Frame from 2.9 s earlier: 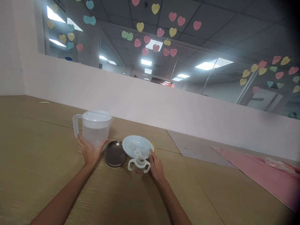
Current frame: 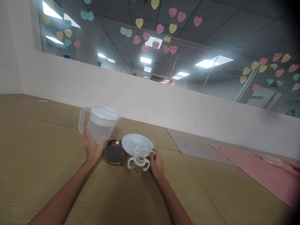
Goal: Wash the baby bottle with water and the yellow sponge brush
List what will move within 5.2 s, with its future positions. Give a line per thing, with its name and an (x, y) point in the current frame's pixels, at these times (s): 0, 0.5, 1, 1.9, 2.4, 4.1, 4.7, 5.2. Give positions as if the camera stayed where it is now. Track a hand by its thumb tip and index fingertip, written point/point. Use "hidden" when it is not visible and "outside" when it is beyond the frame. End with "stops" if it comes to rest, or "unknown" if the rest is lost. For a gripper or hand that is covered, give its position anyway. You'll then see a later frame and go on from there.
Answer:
translucent plastic pitcher: (101, 126) (97, 128) (96, 128) (96, 131) stops
yellow sponge brush: (154, 145) (154, 145) (154, 148) (155, 150) (154, 148) (150, 140) (150, 137) (152, 137)
clear straw with disc and white weight: hidden hidden hidden hidden hidden (148, 130) (144, 126) (116, 148)
left hand: (108, 137)/(86, 127) (104, 136)/(82, 129) (104, 137)/(82, 129) (139, 144)/(144, 144) (141, 148)/(146, 151) (149, 132)/(146, 131) (142, 125)/(141, 126) (120, 139)/(119, 138)
right hand: (152, 151)/(151, 149) (152, 151)/(151, 149) (153, 151)/(153, 148) (154, 160)/(153, 161) (154, 159)/(153, 160) (155, 152)/(154, 148) stops

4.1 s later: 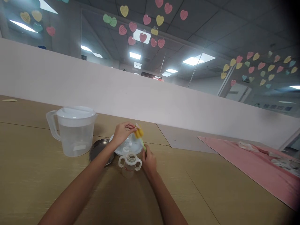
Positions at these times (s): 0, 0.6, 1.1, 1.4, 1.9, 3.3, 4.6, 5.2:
clear straw with disc and white weight: (135, 127) (130, 123) (101, 149) stops
clear bottle cap: hidden hidden (124, 143) (124, 143) hidden (134, 128) (106, 141) hidden
left hand: (137, 129)/(135, 128) (129, 122)/(129, 123) (107, 138)/(106, 137) (115, 136)/(114, 135) unknown

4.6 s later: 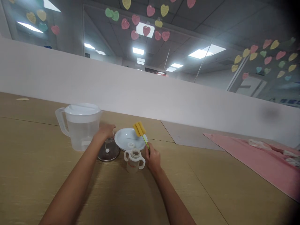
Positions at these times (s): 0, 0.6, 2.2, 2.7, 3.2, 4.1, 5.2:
clear silicone nipple: (129, 140) (128, 136) (110, 147) (107, 151) (107, 151) (107, 151) hidden
white bottle collar ring: (131, 146) (131, 146) (131, 146) (131, 146) (131, 146) (135, 127) (110, 150)
left hand: (113, 136)/(115, 127) (125, 137)/(130, 134) (111, 145)/(108, 143) (108, 145)/(108, 141) (128, 140)/(128, 139) (139, 126)/(136, 121) (115, 147)/(113, 143)

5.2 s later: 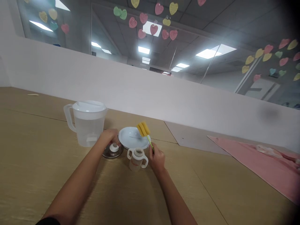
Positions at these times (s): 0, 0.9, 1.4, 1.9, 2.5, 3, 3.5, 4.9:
yellow sponge brush: (145, 133) (158, 129) (141, 133) (141, 135) (140, 131) (157, 132) hidden hidden
baby bottle with white handles: (137, 159) (136, 131) (127, 123) (132, 127) (129, 122) (128, 123) (146, 159) (139, 159)
left hand: (119, 145)/(117, 141) (138, 139)/(140, 127) (128, 125)/(134, 122) (133, 130)/(140, 130) (129, 124)/(139, 122) (130, 126)/(134, 115) (149, 162)/(156, 146) (112, 142)/(111, 142)
right hand: (151, 146)/(150, 143) (155, 145)/(153, 139) (149, 145)/(147, 141) (148, 146)/(146, 142) (147, 144)/(146, 140) (159, 146)/(158, 145) unknown

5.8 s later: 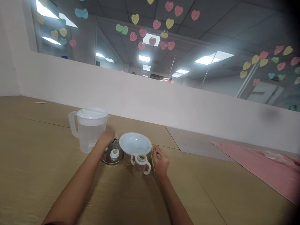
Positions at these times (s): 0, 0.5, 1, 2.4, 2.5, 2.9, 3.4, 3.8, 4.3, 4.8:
clear straw with disc and white weight: (111, 143) (136, 138) (133, 141) (132, 143) (132, 143) (134, 144) (138, 144) (138, 145) (140, 147) (142, 147)
thin wire straw brush: (144, 148) (146, 148) (136, 150) (135, 151) (134, 152) (138, 150) (141, 149) stops
left hand: (113, 142)/(113, 141) (133, 138)/(135, 142) (130, 142)/(131, 145) (131, 143)/(130, 146) (131, 143)/(131, 146) (135, 142)/(137, 145) (137, 143)/(136, 147) (137, 145)/(135, 148) (137, 148)/(137, 150) (141, 146)/(139, 150)
right hand: (155, 148)/(153, 145) (153, 152)/(153, 148) (135, 166)/(132, 164) (135, 166)/(132, 164) (135, 166)/(132, 163) (141, 163)/(137, 160) (144, 163)/(141, 158) (148, 160)/(146, 155) (147, 158)/(143, 152) (149, 155)/(143, 151)

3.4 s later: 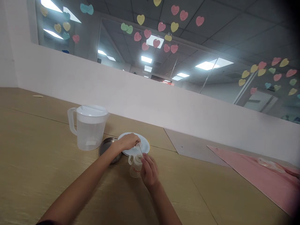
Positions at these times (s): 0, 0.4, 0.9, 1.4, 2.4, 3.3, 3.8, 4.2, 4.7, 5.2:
clear straw with disc and white weight: (137, 145) (138, 146) (140, 148) (141, 148) hidden (133, 148) (142, 132) (141, 142) (141, 137) (144, 152)
thin wire straw brush: (141, 150) (142, 151) (143, 151) (143, 150) (141, 148) (142, 149) hidden hidden hidden (130, 141)
right hand: (143, 164)/(140, 159) (147, 162)/(145, 156) (145, 159)/(142, 153) (148, 156)/(142, 151) (147, 158)/(141, 156) (152, 151)/(150, 149) (153, 152)/(154, 148) (153, 152)/(153, 149) (152, 153)/(152, 149) (150, 153)/(149, 150)

